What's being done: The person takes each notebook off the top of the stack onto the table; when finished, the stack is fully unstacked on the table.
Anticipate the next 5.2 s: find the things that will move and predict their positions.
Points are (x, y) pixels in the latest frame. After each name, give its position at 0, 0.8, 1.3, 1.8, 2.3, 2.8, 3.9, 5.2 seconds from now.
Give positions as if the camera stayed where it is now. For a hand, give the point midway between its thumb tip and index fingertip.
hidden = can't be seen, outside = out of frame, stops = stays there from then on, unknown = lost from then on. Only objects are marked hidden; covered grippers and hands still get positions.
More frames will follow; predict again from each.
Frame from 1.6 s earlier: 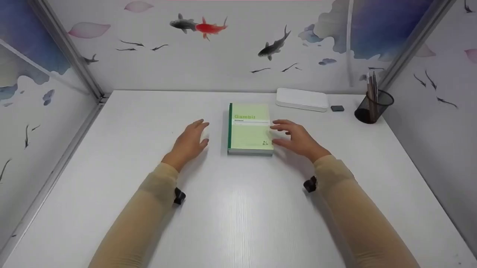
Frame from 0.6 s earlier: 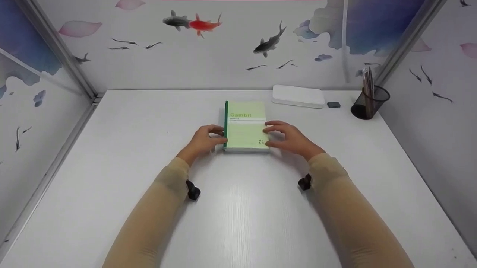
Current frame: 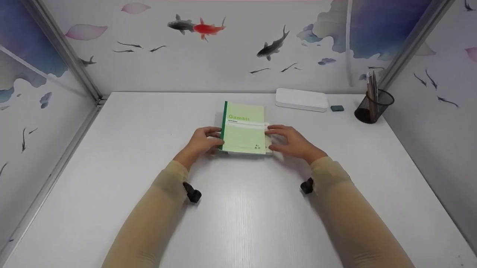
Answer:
green notebook: (244, 127) (215, 122) (195, 126) (194, 131) (198, 130) stops
left hand: (227, 136) (198, 134) (177, 136) (179, 143) (179, 147) (196, 142) (233, 142) (223, 139)

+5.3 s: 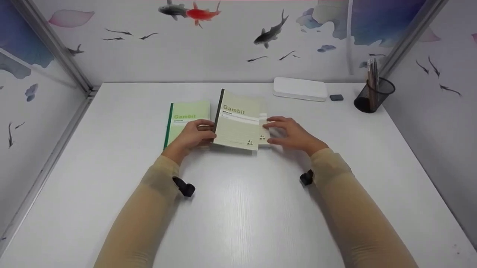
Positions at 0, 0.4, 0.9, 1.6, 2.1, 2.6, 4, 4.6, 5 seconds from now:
beige notebook: (238, 119) (222, 117) (184, 114) (140, 120) (140, 127) stops
beige notebook: (263, 127) (263, 127) (263, 127) (263, 127) (263, 127) (263, 127) (263, 127) (263, 127) (252, 123)
left hand: (219, 131) (204, 129) (166, 129) (123, 135) (123, 139) (127, 145) (233, 136) stops

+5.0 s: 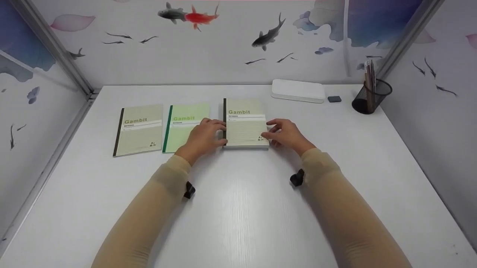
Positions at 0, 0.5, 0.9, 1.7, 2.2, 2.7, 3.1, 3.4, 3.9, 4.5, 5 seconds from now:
beige notebook: (246, 121) (249, 123) (251, 125) (269, 123) (294, 119) (294, 123) (295, 123) (289, 122) stops
right hand: (267, 131) (271, 131) (275, 134) (295, 131) (317, 129) (317, 130) (312, 138) (311, 139) (299, 135) (272, 131) (268, 133)

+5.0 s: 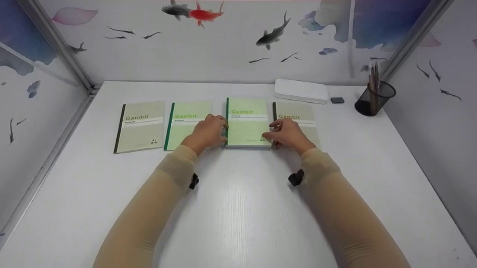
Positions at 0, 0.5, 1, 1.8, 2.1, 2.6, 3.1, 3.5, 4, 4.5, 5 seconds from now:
green notebook: (248, 121) (248, 122) (252, 122) (276, 123) (289, 123) (320, 121) (345, 125) (346, 131) stops
right hand: (270, 132) (271, 133) (274, 132) (301, 131) (315, 132) (343, 132) (367, 136) (367, 142) (365, 144) (364, 146) (325, 133)

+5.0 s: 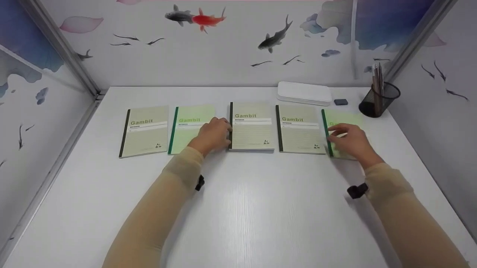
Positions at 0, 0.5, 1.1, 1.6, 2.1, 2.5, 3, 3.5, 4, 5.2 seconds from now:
beige notebook: (252, 125) (252, 125) (252, 125) (254, 125) (261, 132) (267, 143) (265, 167) (261, 185) stops
right hand: (329, 135) (285, 132) (272, 128) (275, 128) (284, 134) (293, 144) (290, 168) (286, 184) (283, 185) (274, 158)

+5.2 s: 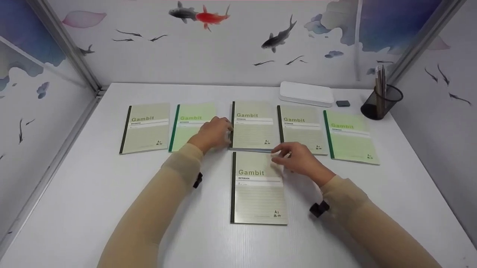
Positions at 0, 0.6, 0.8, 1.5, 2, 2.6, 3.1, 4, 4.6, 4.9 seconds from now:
beige notebook: (253, 125) (253, 125) (253, 125) (258, 126) (257, 126) (260, 126) (258, 126) (271, 132) (290, 151) (296, 159)
right hand: (275, 158) (274, 132) (274, 129) (273, 129) (273, 129) (275, 129) (274, 129) (298, 133) (318, 151) (327, 159)

